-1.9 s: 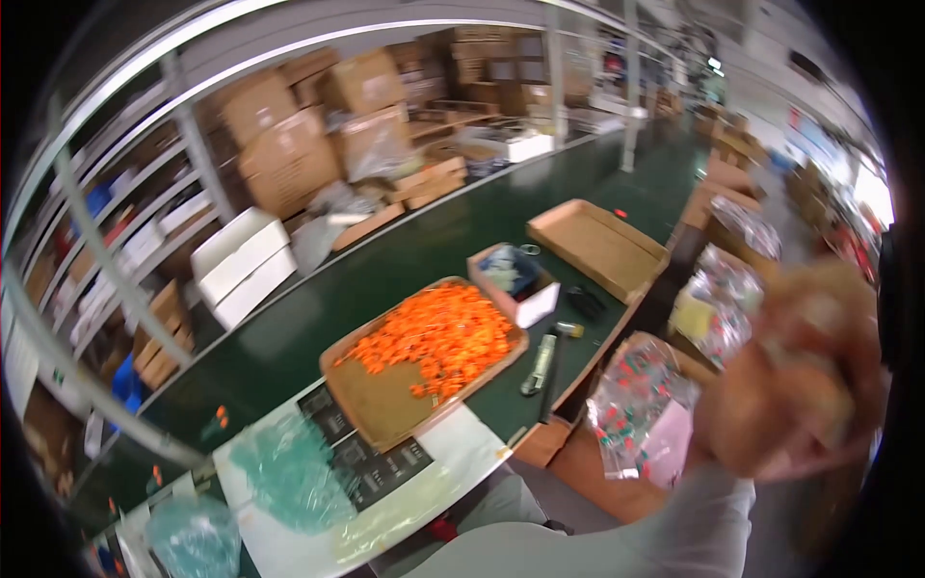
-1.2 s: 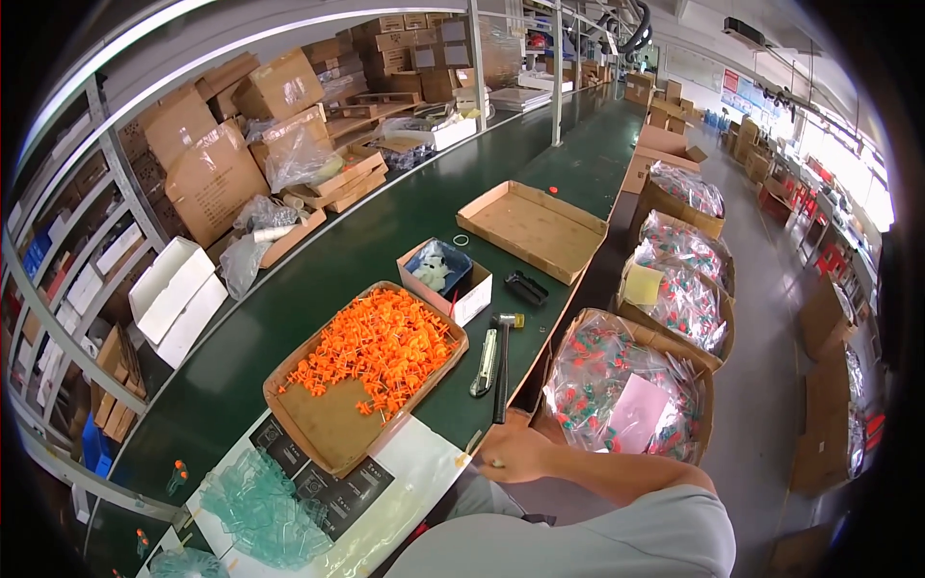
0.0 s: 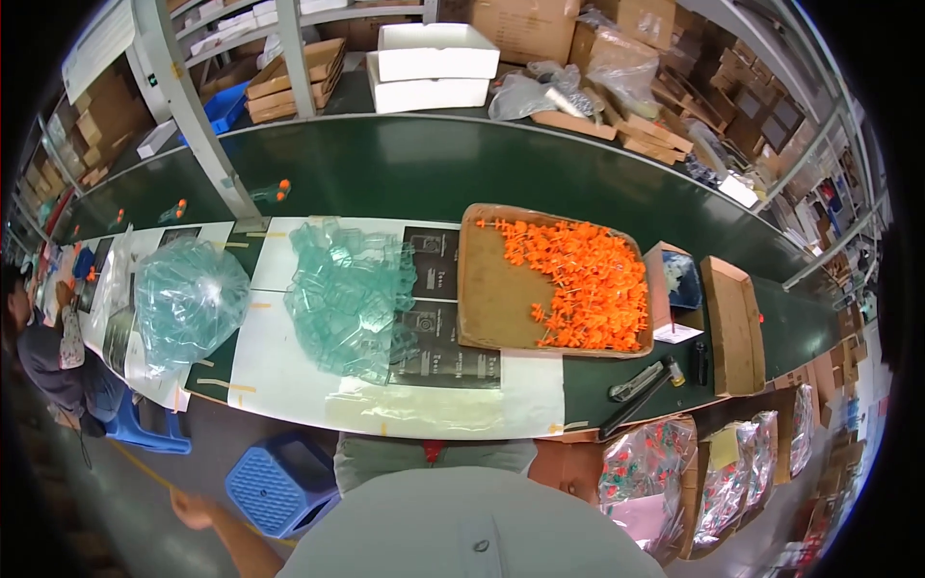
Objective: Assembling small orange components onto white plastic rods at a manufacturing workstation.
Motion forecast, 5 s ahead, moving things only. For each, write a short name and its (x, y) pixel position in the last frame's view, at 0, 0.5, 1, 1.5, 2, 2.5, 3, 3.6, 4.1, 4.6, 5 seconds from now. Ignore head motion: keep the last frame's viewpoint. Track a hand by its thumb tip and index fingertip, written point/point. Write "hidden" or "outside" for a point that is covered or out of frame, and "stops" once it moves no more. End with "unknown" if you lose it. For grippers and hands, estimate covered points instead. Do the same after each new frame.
white needle-tip applicator bottle: hidden hidden (569, 454) (596, 376) (560, 317) (566, 310) (576, 298) (511, 373) (534, 381) (532, 379) (637, 375)
translucent green plastic shell: hidden hidden (344, 288) (440, 395) (470, 395) (465, 415) (464, 408) (454, 404) stops
metal axle with orange ends: hidden hidden hidden hidden hidden hidden (547, 294) (476, 378) (480, 385) (485, 393) (468, 389)
left hand: (184, 478)/(177, 478) (328, 297)/(346, 272) (318, 307)/(338, 285) (430, 417)/(439, 392) (477, 423)/(482, 401) (472, 436)/(481, 417) (464, 415)/(470, 393) (469, 399)/(467, 355) (472, 405)/(458, 354) (478, 411)/(468, 361) (453, 408)/(448, 358)
right hand: (567, 484)/(573, 493) (549, 437)/(554, 432) (556, 442)/(560, 441) (571, 364)/(575, 364) (554, 320)/(553, 310) (555, 309)/(557, 302) (544, 300)/(548, 294) (487, 354)/(478, 356) (613, 336)/(579, 372) (611, 334)/(579, 372) (714, 343)/(684, 360)

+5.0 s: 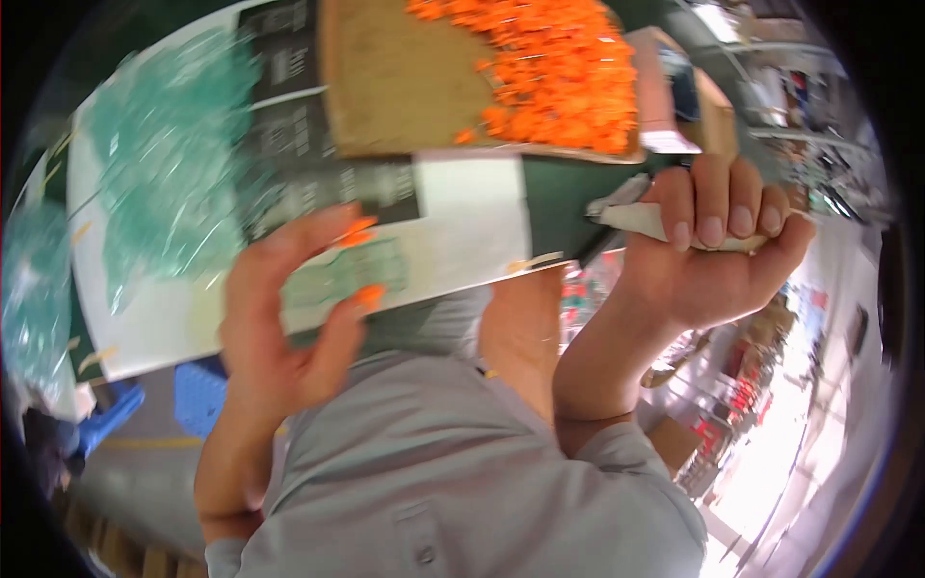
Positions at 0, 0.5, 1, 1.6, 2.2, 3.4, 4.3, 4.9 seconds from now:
white needle-tip applicator bottle: (676, 227) (689, 167) (749, 166) (746, 251) (678, 260) (631, 242) (620, 240) (784, 252)
red-handled brush: hidden hidden (721, 112) (736, 164) (579, 212) (564, 187) (555, 179) (760, 195)
metal axle with orange ends: (361, 264) (381, 231) (370, 240) (387, 179) (396, 194) (387, 203) (401, 210) (387, 250)
left hand: (346, 297)/(300, 220) (352, 273)/(322, 182) (340, 276)/(321, 199) (363, 222)/(320, 121) (379, 237)/(339, 139) (376, 239)/(333, 147) (394, 242)/(350, 147) (363, 280)/(352, 210)
right hand: (806, 229)/(770, 239) (681, 145)/(692, 133) (748, 139)/(750, 136) (795, 226)/(787, 207) (734, 235)/(725, 198) (706, 193)/(691, 172) (690, 188)/(675, 165) (786, 212)/(789, 221)

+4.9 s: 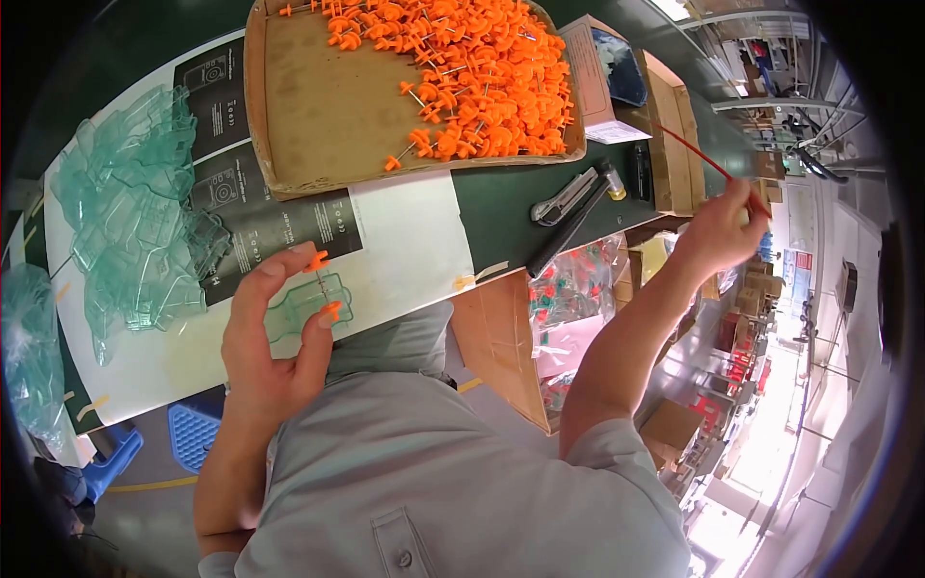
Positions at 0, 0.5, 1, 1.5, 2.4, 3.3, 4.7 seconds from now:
white needle-tip applicator bottle: (744, 217) (576, 270) (455, 287) (447, 289) (437, 292) (407, 262) (404, 282)
metal axle with orange ends: (324, 286) (340, 283) (342, 307) (348, 314) (333, 302) (329, 294) (332, 291)
left hand: (310, 316)/(284, 257) (335, 304)/(293, 245) (344, 327)/(305, 265) (353, 330)/(318, 268) (333, 315)/(324, 279) (336, 307)/(323, 265) (340, 304)/(326, 270)
right hand: (740, 176)/(746, 183) (727, 247)/(682, 271) (620, 195)/(558, 263) unknown

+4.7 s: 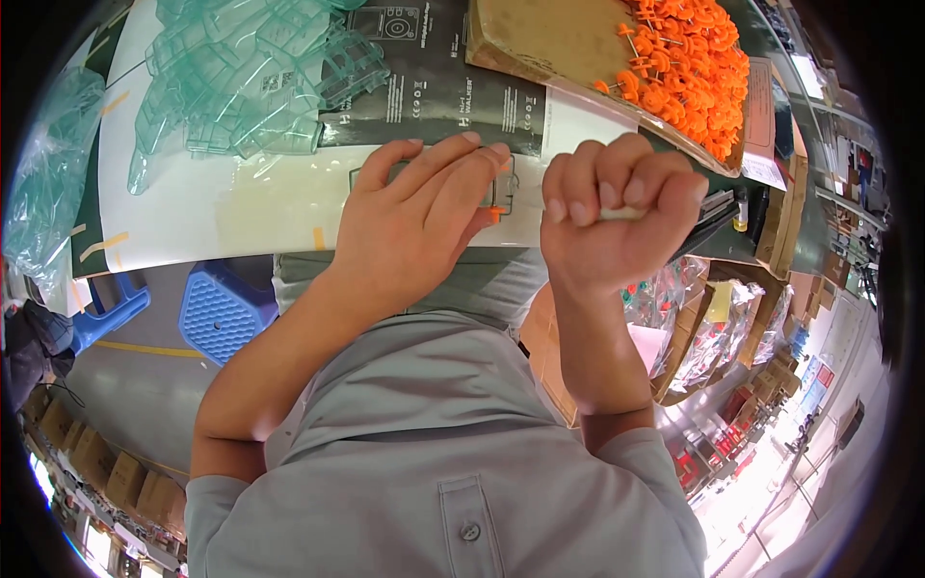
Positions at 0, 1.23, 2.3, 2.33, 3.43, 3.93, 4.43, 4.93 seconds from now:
white needle-tip applicator bottle: (604, 212) (578, 168) (585, 248) (584, 249) outside outside outside outside
translucent green plastic shell: hidden hidden hidden hidden (424, 199) (436, 197) (452, 181) (440, 180)
left hand: (479, 210)/(494, 162) (471, 208)/(483, 133) unknown
right hand: (695, 167)/(628, 184) (639, 104)/(585, 138) (559, 232)/(562, 203) (556, 234)/(558, 205) outside outside outside outside

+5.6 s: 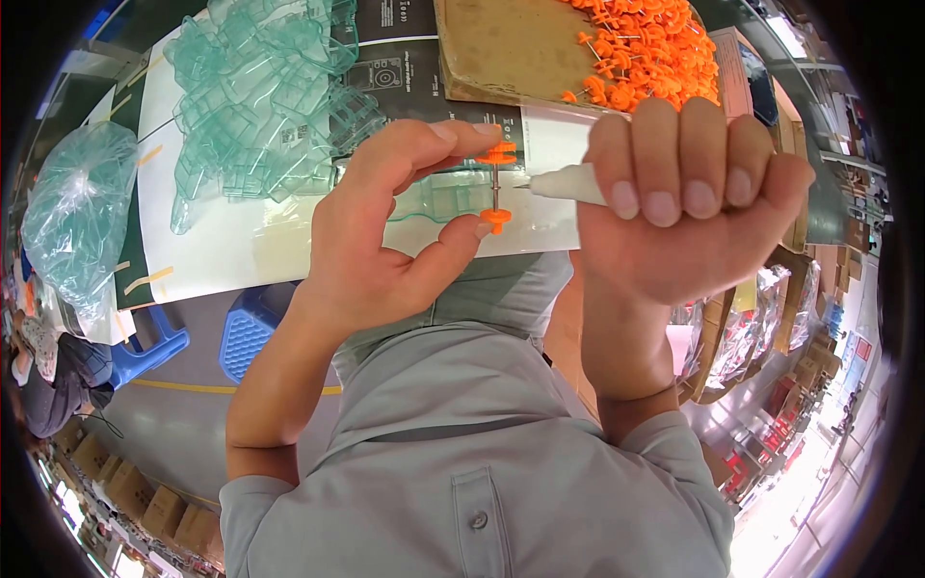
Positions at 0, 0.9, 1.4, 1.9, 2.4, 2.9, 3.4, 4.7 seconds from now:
white needle-tip applicator bottle: (614, 185) (600, 185) (579, 203) (555, 173) (553, 172) (516, 164) (557, 210) (510, 174)
metal axle with orange ends: (496, 186) (495, 208) (473, 195) (470, 193) stops
left hand: (461, 219)/(454, 124) (469, 240)/(462, 149) (464, 214)/(476, 170) (466, 215)/(472, 165) (465, 215)/(475, 163) (465, 217)/(468, 157) (468, 214)/(472, 170) (468, 213)/(469, 170)
right hand: (792, 142)/(741, 211) (746, 137)/(713, 203) (696, 146)/(649, 181) (644, 109)/(589, 155) (627, 96)/(579, 151) (595, 82)/(539, 133) (662, 153)/(600, 194) (569, 110)/(535, 166)

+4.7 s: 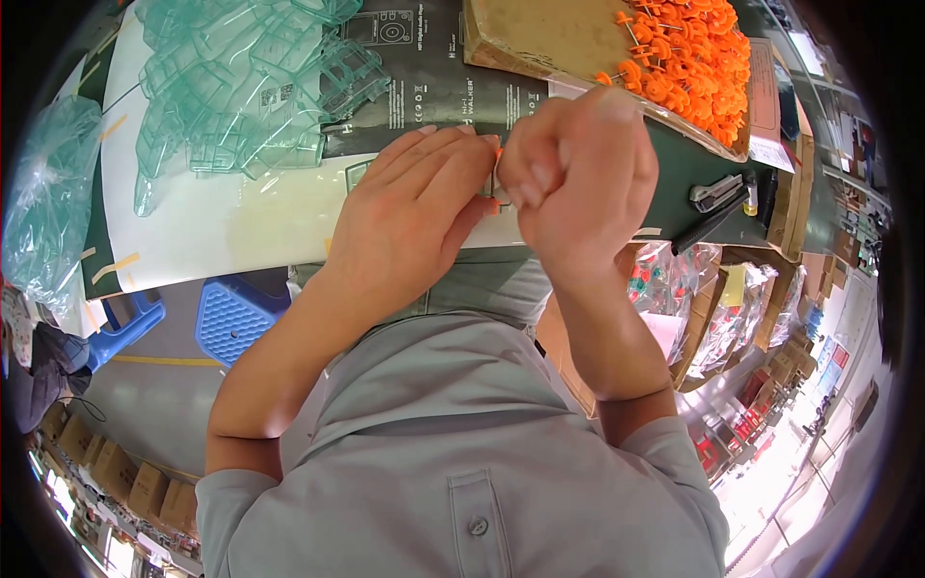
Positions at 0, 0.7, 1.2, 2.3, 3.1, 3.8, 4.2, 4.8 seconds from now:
white needle-tip applicator bottle: (552, 171) (558, 130) (635, 163) (632, 200) (629, 265) (628, 267) (707, 161) (647, 60)
translucent green plastic shell: (445, 176) (442, 179) (450, 182) (470, 171) hidden hidden hidden hidden
translucent green plastic shell: hidden hidden hidden hidden hidden outside (432, 184) (486, 188)
left hand: (480, 199)/(490, 152) (487, 202)/(489, 147) (476, 205)/(480, 141) (447, 208)/(464, 136) outside (255, 3)/outside (388, 227)/(397, 162) (471, 240)/(499, 191)
right hand: (639, 109)/(578, 162) (614, 23)/(586, 84) (681, 95)/(635, 117) (562, 166)/(568, 138) (604, 228)/(582, 233) (597, 225)/(582, 225) (676, 124)/(676, 122) (637, 76)/(645, 75)

